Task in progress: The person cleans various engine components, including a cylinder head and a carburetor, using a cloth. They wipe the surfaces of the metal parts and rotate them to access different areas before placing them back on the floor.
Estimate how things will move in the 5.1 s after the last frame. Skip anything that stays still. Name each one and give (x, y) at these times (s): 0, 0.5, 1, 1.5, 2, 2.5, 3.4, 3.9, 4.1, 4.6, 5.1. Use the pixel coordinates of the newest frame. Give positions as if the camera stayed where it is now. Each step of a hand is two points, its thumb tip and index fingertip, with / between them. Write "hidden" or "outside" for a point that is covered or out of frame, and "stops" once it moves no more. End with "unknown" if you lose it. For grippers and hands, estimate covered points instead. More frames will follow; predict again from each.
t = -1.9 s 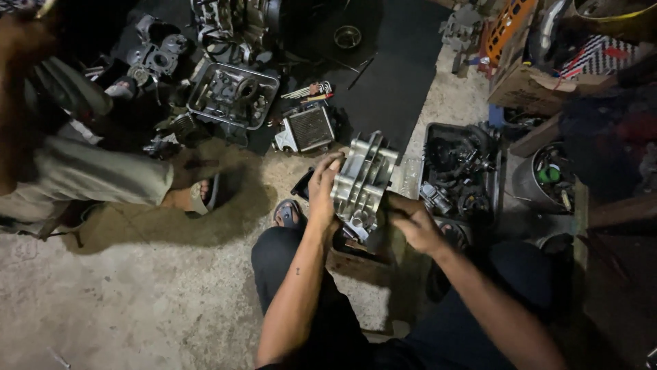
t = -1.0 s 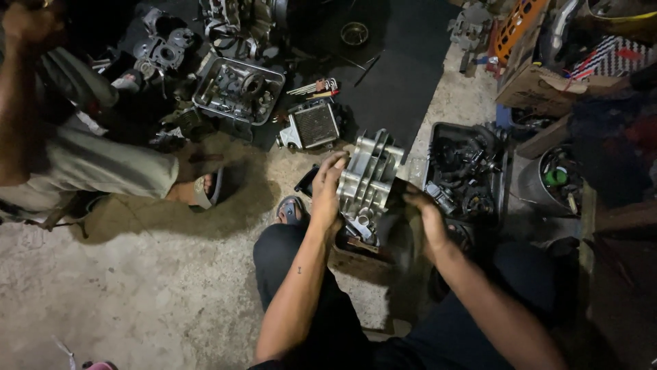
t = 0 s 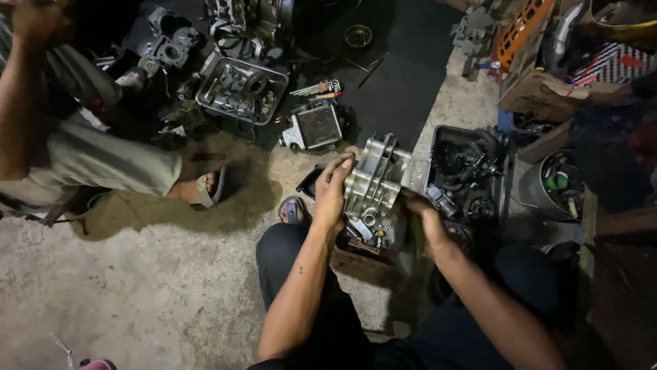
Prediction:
silver finned engine cylinder block: (377, 180) (377, 183) (374, 185) (378, 186) (360, 176) (365, 175) (399, 191) (407, 195) (409, 190) (413, 195) (406, 193)
dark olive cleaning cloth: (409, 221) (401, 215) (405, 221) (409, 222) (450, 187) (408, 210) (399, 239) (416, 243) (424, 237) (415, 239) (417, 236)
left hand: (354, 162)/(357, 155) (351, 164)/(350, 156) (349, 166)/(350, 157) (352, 165)/(355, 159) (331, 165)/(344, 166) (333, 166)/(332, 158) (365, 169)/(349, 141) (374, 170)/(376, 166) (370, 166)/(371, 165) (371, 171)/(376, 170) (357, 164)/(373, 173)
right hand: (399, 205)/(392, 193) (390, 223)/(394, 227) (399, 225)/(395, 224) (394, 210)/(390, 203) (486, 173)/(472, 163) (417, 175)/(414, 178) (439, 190)/(413, 192) (448, 184)/(428, 184) (450, 179)/(432, 178) (438, 179)/(427, 175) (432, 183)/(429, 176)

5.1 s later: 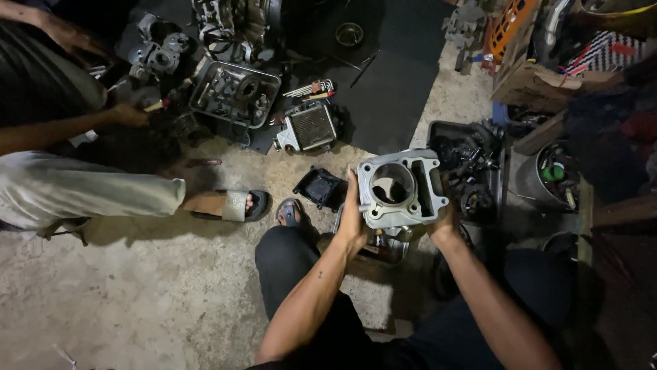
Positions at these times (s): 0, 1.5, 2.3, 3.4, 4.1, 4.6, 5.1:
silver finned engine cylinder block: (400, 190) (374, 188) (370, 189) (374, 189) (375, 183) (375, 190) (375, 190)
dark olive cleaning cloth: (413, 233) (414, 207) (415, 193) (412, 203) (415, 212) (412, 205) (414, 223)
left hand: (348, 164)/(366, 172) (368, 174)/(355, 165) (370, 174)/(350, 160) (374, 178)/(355, 159) stops
right hand: (426, 179)/(423, 172) (390, 226)/(387, 197) (406, 219)/(412, 225) (402, 226)/(402, 228) (419, 203)/(408, 208) (403, 223)/(399, 229) (395, 210)/(403, 204)

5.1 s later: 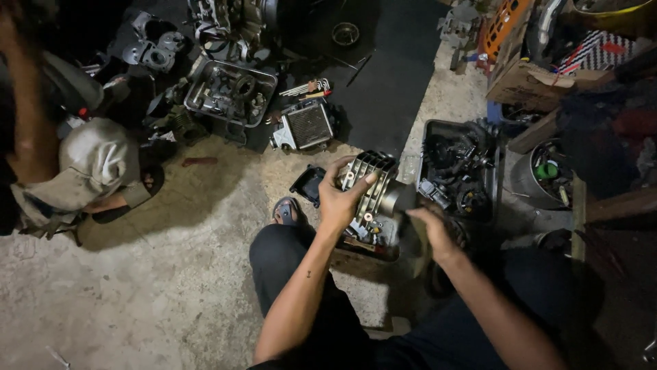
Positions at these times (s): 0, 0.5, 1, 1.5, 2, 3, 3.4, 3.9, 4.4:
dark olive cleaning cloth: (410, 221) (408, 201) (413, 212) (411, 198) (413, 219) (412, 219) (405, 211) (412, 213) (407, 218)
right hand: (391, 208)/(399, 202) (397, 217)/(391, 219) (415, 205)/(410, 218) (404, 219)/(400, 225) (414, 208)/(407, 218) (401, 213)/(405, 215) (401, 219)/(407, 229) (413, 208)/(408, 209) (403, 220)/(415, 230)

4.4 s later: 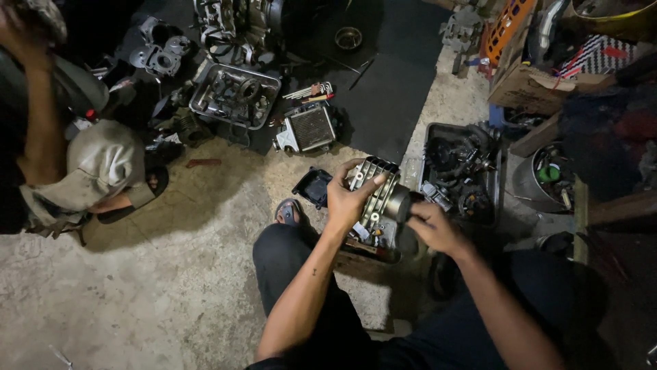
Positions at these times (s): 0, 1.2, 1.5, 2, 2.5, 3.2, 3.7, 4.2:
right hand: (405, 223)/(418, 232) (403, 214)/(405, 203) (413, 221)/(404, 213) (404, 228)/(408, 235) (402, 229)/(391, 225) (414, 213)/(410, 224) (404, 221)/(394, 221) (402, 215)/(407, 211)

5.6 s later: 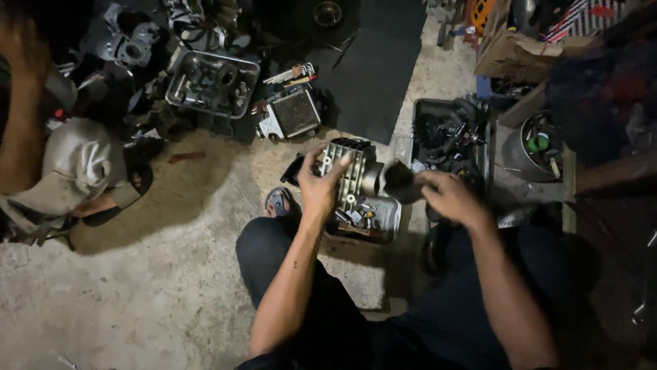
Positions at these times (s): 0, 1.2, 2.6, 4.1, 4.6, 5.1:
silver finned engine cylinder block: (349, 172) (372, 201) (362, 169) (354, 175) stops
dark olive cleaning cloth: (402, 183) (419, 229) (401, 203) (390, 191) stops
left hand: (348, 159)/(325, 144) (354, 168)/(342, 175) (361, 154)/(342, 153) (344, 162)/(331, 160) (338, 165)/(330, 161) (338, 165)/(331, 162)
right hand: (422, 191)/(415, 182) (398, 187)/(390, 197) (396, 171)/(407, 189) (419, 176)/(422, 175) (442, 154)/(454, 161) (454, 152)/(454, 162)

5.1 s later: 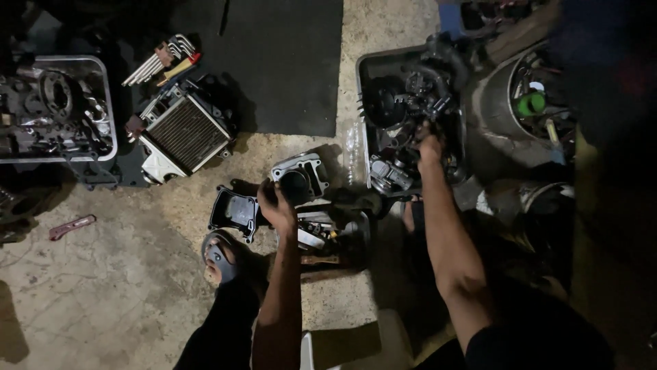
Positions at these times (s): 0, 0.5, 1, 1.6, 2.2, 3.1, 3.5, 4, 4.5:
engine part with two rubber hoses: (431, 107) (417, 108) (353, 121) (244, 181) (277, 228) (336, 233) (341, 224) (343, 235) (362, 223)
left hand: (278, 182)/(268, 178) (319, 163)/(316, 157) (366, 175)/(318, 120) (285, 235)/(264, 192) (291, 259)/(275, 221) (346, 266)/(329, 232) (355, 262)/(334, 227) (355, 276)/(339, 243) (367, 258)/(349, 228)
right hand: (420, 125)/(421, 134) (404, 121)/(412, 123) (357, 174)/(352, 157) (279, 261)/(280, 243) (344, 182)/(341, 135) (328, 190)/(335, 145) (350, 154)/(355, 123) (343, 163)/(341, 148) (400, 133)/(404, 122)

